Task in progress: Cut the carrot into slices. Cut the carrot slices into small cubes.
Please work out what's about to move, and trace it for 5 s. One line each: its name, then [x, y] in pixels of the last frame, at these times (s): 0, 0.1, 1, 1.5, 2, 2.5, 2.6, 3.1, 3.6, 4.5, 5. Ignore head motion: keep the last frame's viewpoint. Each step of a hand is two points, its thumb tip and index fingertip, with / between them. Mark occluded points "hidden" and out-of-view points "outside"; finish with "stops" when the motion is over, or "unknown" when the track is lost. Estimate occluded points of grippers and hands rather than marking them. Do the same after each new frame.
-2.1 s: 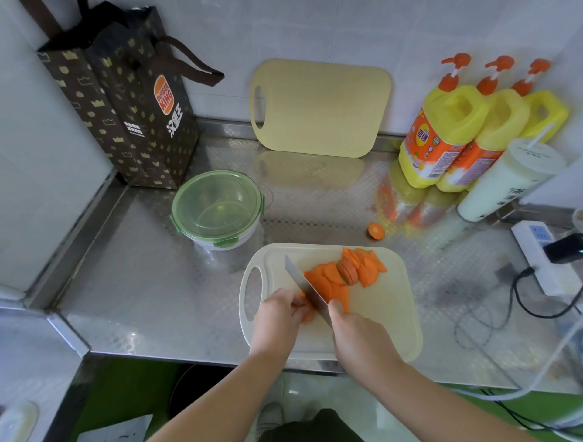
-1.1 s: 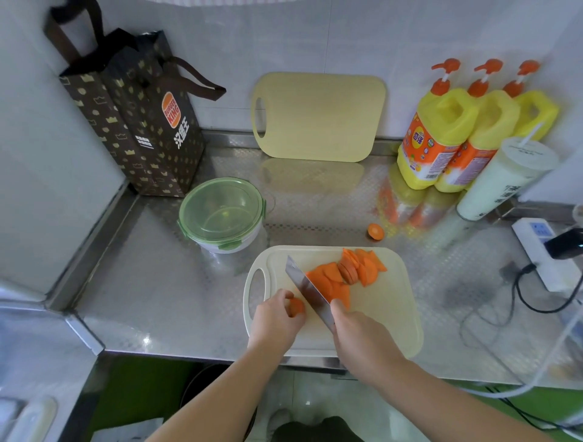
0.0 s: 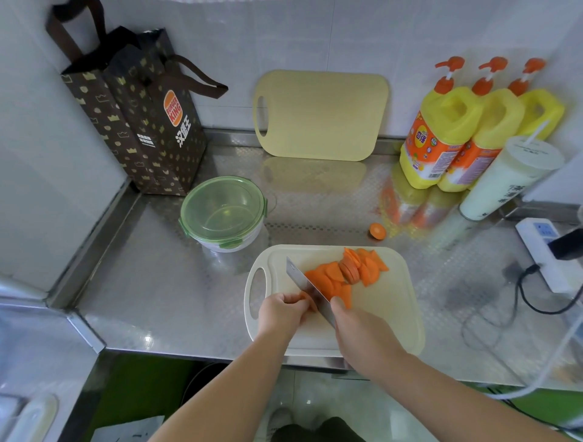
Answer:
kitchen knife with black handle: [315, 294] [315, 294] [311, 293] [308, 292] [305, 289] [303, 288] [301, 288] [310, 287] [329, 287] [351, 300] [372, 290]
left hand: [306, 301]/[309, 302] [306, 300]/[309, 302] [306, 302]/[307, 302] [305, 303]/[307, 302] [305, 303]/[307, 302] [304, 303]/[307, 302] [305, 304]/[307, 303] [305, 301]/[307, 302] [273, 275]/[278, 269] [296, 268]/[315, 270] [306, 297]/[318, 275]
right hand: [344, 335]/[336, 307] [344, 332]/[336, 308] [341, 332]/[332, 299] [332, 332]/[327, 292] [331, 329]/[324, 291] [337, 322]/[321, 285] [335, 326]/[320, 286] [335, 317]/[330, 299] [375, 324]/[351, 303] [406, 327]/[378, 310] [394, 307]/[399, 310]

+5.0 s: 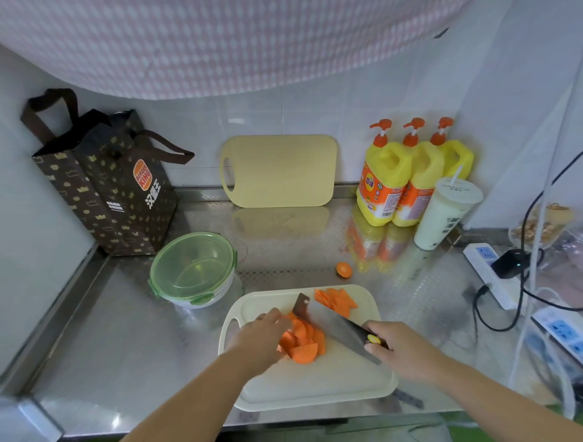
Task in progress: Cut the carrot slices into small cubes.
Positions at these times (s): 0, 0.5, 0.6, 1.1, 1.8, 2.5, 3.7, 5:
kitchen knife with black handle: [342, 329] [342, 328] [334, 336] [308, 340] [300, 340] [302, 334] [288, 344] [281, 346]
small stack of carrot slices: [286, 337] [278, 337] [267, 333] [234, 332] [236, 352] [274, 355] [278, 350] [274, 355]
pile of carrot slices: [321, 317] [321, 318] [321, 315] [314, 312] [311, 309] stops
left hand: [280, 345]/[291, 321] [283, 338]/[284, 328] [272, 334]/[270, 328] [243, 327]/[237, 323] [242, 342]/[238, 345] [275, 344]/[271, 341] [280, 351]/[277, 338] [269, 353]/[267, 349]
right hand: [364, 344]/[369, 346] [366, 344]/[371, 349] [362, 351]/[367, 357] [332, 344]/[341, 352] [323, 349]/[333, 355] [327, 356]/[336, 360] [314, 364]/[307, 365] [311, 382]/[301, 358]

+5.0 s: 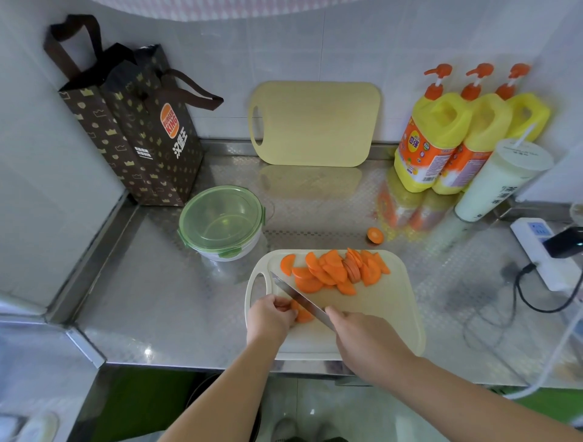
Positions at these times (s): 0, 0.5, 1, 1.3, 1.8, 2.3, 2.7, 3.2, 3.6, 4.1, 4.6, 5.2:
right hand: [338, 342]/[328, 318] [345, 341]/[327, 321] [332, 340]/[323, 327] [332, 335]/[321, 317] [329, 340]/[320, 308] [332, 338]/[321, 320] [326, 348]/[320, 323] [327, 338]/[321, 320] [325, 340]/[320, 322] [322, 334]/[316, 312] [322, 336]/[317, 320] [321, 333]/[315, 323]

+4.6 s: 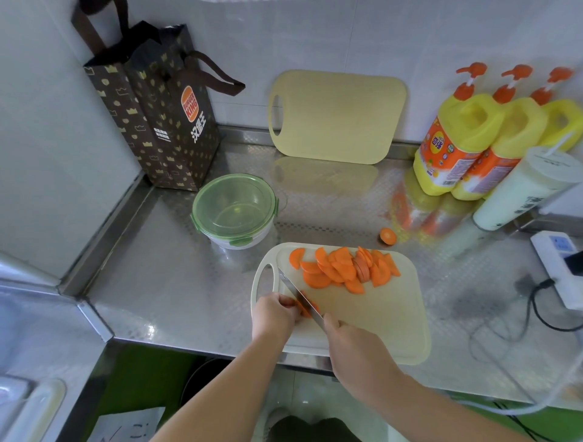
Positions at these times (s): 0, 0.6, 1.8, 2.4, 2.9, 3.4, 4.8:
kitchen knife with black handle: [306, 303] [304, 300] [346, 308] [324, 317] [331, 314] [339, 313] [342, 320]
small stack of carrot slices: [305, 308] [307, 308] [313, 314] [307, 317] [311, 315] [318, 313] [325, 312]
left hand: [297, 307]/[301, 306] [295, 311]/[301, 308] [316, 313]/[309, 300] [311, 318]/[305, 303] [315, 313]/[306, 304] [321, 311]/[311, 302] [329, 308]/[321, 301]
right hand: [327, 333]/[323, 316] [326, 330]/[320, 319] [370, 337]/[371, 333] [371, 406]/[368, 369] [353, 344]/[350, 335] [360, 343]/[354, 335] [370, 354]/[360, 342]

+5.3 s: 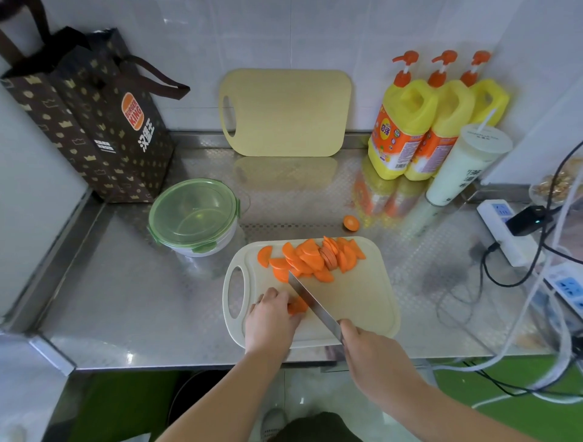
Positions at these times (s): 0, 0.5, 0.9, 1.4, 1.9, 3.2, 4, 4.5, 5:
right hand: [338, 334]/[337, 327] [351, 341]/[337, 328] [343, 338]/[337, 337] [346, 341]/[336, 329] [348, 343]/[337, 332] [337, 340]/[342, 336] [343, 336]/[331, 320] [339, 331]/[335, 327] [339, 336]/[330, 323]

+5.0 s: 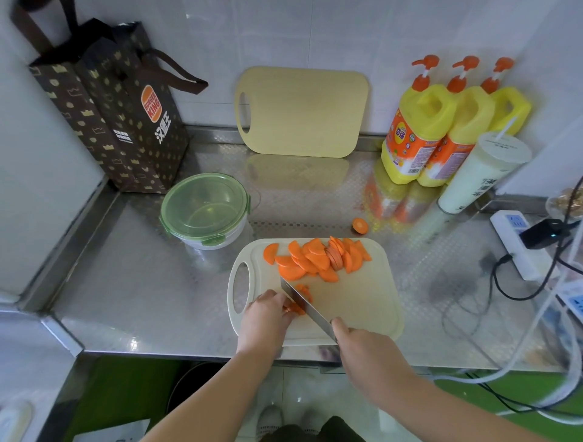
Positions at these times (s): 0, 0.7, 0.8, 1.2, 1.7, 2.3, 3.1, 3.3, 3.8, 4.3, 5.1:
kitchen knife with black handle: [312, 312] [312, 311] [310, 312] [306, 313] [310, 307] [303, 313] [301, 311] [300, 313] [323, 301] [314, 309] [374, 293]
small stack of carrot slices: [295, 305] [295, 307] [294, 307] [295, 306] [294, 308] [300, 301] [298, 299] [300, 299] [307, 299] [329, 292] [329, 292]
left hand: [297, 303]/[288, 301] [294, 305]/[288, 302] [293, 305]/[288, 302] [292, 303]/[286, 300] [288, 303]/[284, 303] [290, 303]/[287, 301] [289, 305]/[285, 304] [288, 302]/[286, 303] [294, 300]/[293, 300] [266, 290]/[272, 284] [313, 270]/[322, 269]
right hand: [342, 338]/[334, 325] [338, 334]/[333, 323] [340, 336]/[333, 325] [342, 340]/[326, 323] [337, 334]/[333, 320] [338, 342]/[325, 327] [327, 338]/[320, 317] [331, 338]/[322, 327] [352, 327]/[352, 325] [337, 332]/[335, 329] [404, 308]/[395, 297]

